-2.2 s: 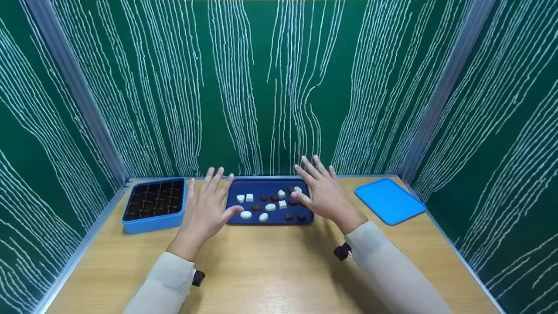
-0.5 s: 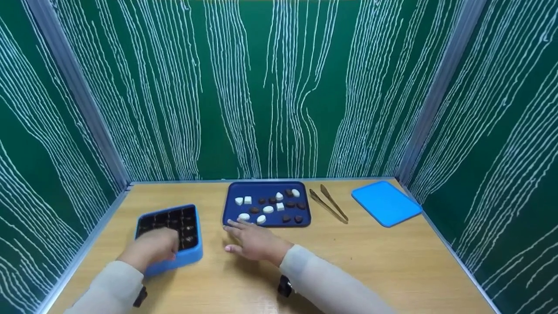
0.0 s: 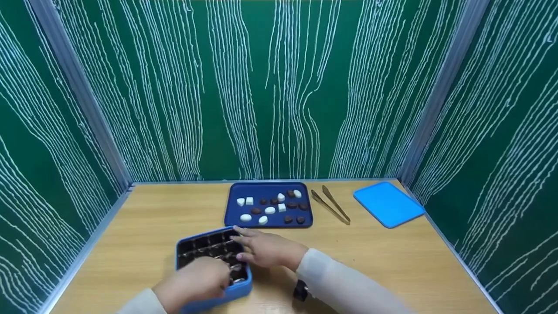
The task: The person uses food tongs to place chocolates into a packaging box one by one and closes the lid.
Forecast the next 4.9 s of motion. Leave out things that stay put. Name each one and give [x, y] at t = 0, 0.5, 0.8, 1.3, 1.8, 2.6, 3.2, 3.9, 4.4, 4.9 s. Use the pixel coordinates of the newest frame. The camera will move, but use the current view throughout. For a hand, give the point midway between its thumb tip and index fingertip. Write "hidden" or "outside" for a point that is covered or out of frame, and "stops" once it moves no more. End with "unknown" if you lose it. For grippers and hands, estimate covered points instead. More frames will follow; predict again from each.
blue compartment box: [214, 266] [258, 260] [268, 257] stops
metal food tongs: [331, 205] [331, 205] [331, 205] [331, 205] [317, 196] [305, 194] [298, 196] [299, 200] [299, 200] [296, 197]
left hand: [233, 292] [259, 271] [258, 259] [261, 253] stops
right hand: [245, 244] [291, 247] [304, 245] [323, 205] [340, 211] [331, 199] [322, 197] [322, 200] stops

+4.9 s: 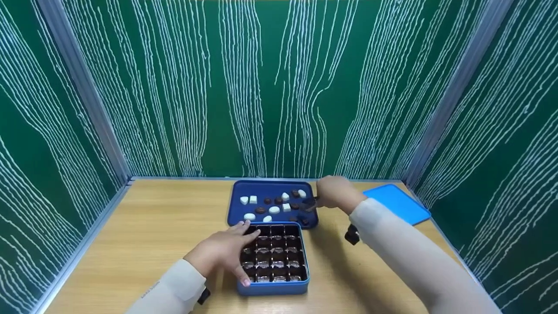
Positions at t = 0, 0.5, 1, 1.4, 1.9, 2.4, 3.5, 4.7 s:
metal food tongs: [316, 202] [302, 218] [293, 227] [288, 231] [304, 216] [313, 214] [312, 211] [277, 228]
dark chocolate piece: [307, 207] [292, 229] [290, 235] stops
dark chocolate piece: [304, 221] [304, 221] [304, 221] [304, 221] [304, 221] [304, 221] [306, 218] [277, 235]
right hand: [329, 204] [322, 216] [311, 220] [303, 216] [319, 213] [330, 208] [327, 207] [291, 219]

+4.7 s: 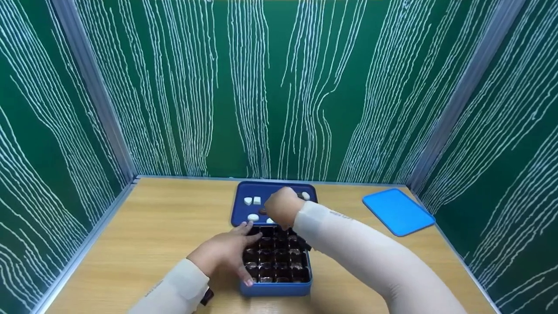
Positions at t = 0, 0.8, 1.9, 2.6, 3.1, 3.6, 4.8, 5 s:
metal food tongs: [281, 229] [301, 209] [305, 211] [278, 216] [269, 224] hidden [304, 201] [303, 201]
dark chocolate piece: hidden hidden [298, 218] [271, 228] [266, 235] hidden [267, 239] [267, 239]
right hand: [295, 220] [316, 206] [318, 207] [296, 214] [284, 217] unknown

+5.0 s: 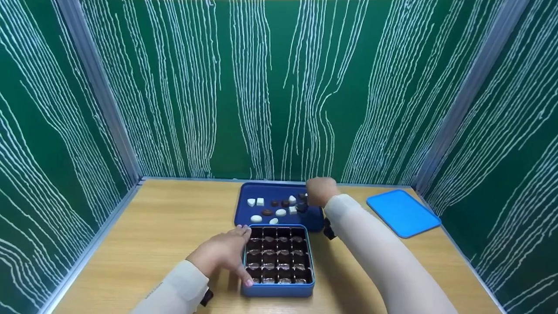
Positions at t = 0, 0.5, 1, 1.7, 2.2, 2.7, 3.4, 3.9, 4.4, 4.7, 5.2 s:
metal food tongs: [306, 202] [309, 207] [305, 198] [260, 224] [254, 229] [270, 217] [291, 202] [295, 207] [298, 208] [301, 209] [308, 205]
dark oval chocolate: [301, 209] [302, 210] [296, 202] [252, 231] [253, 237] stops
right hand: [324, 197] [324, 200] [322, 195] [280, 219] [273, 219] unknown

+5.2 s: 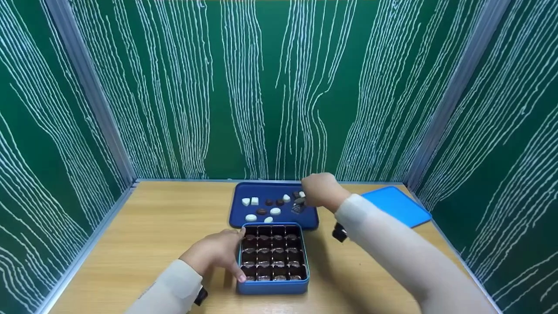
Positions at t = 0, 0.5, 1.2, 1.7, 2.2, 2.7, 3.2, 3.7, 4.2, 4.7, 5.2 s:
metal food tongs: [302, 203] [300, 232] [293, 242] [298, 216] [278, 207] [277, 212] [305, 207] [305, 212] [307, 212] [308, 204] [307, 212]
white square chocolate: [296, 208] [294, 241] [293, 248] stops
white oval chocolate: [269, 220] [269, 220] [269, 220] [269, 220] [269, 220] [271, 219] [296, 217] stops
right hand: [321, 199] [318, 226] [314, 235] [314, 218] [298, 206] [296, 208] [319, 203] [323, 206] [323, 209] [322, 204] [322, 210]

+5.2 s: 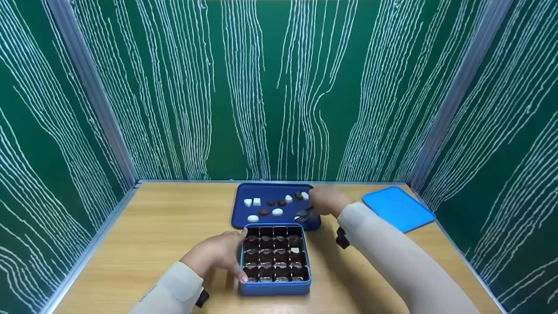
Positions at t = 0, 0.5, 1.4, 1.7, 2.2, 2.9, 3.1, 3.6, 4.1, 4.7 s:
metal food tongs: [309, 213] [308, 207] [285, 238] [282, 243] [283, 235] [287, 206] [287, 209] [296, 214] [296, 213] [282, 216]
white oval chocolate: [299, 218] [296, 212] [280, 248] stops
white oval chocolate: [277, 211] [277, 211] [277, 211] [277, 211] [277, 211] [277, 211] [277, 211] [287, 218] [287, 217] [271, 222]
right hand: [324, 210] [324, 206] [304, 231] [301, 233] [303, 230] [308, 203] [306, 205] [313, 207] [314, 207] [303, 213]

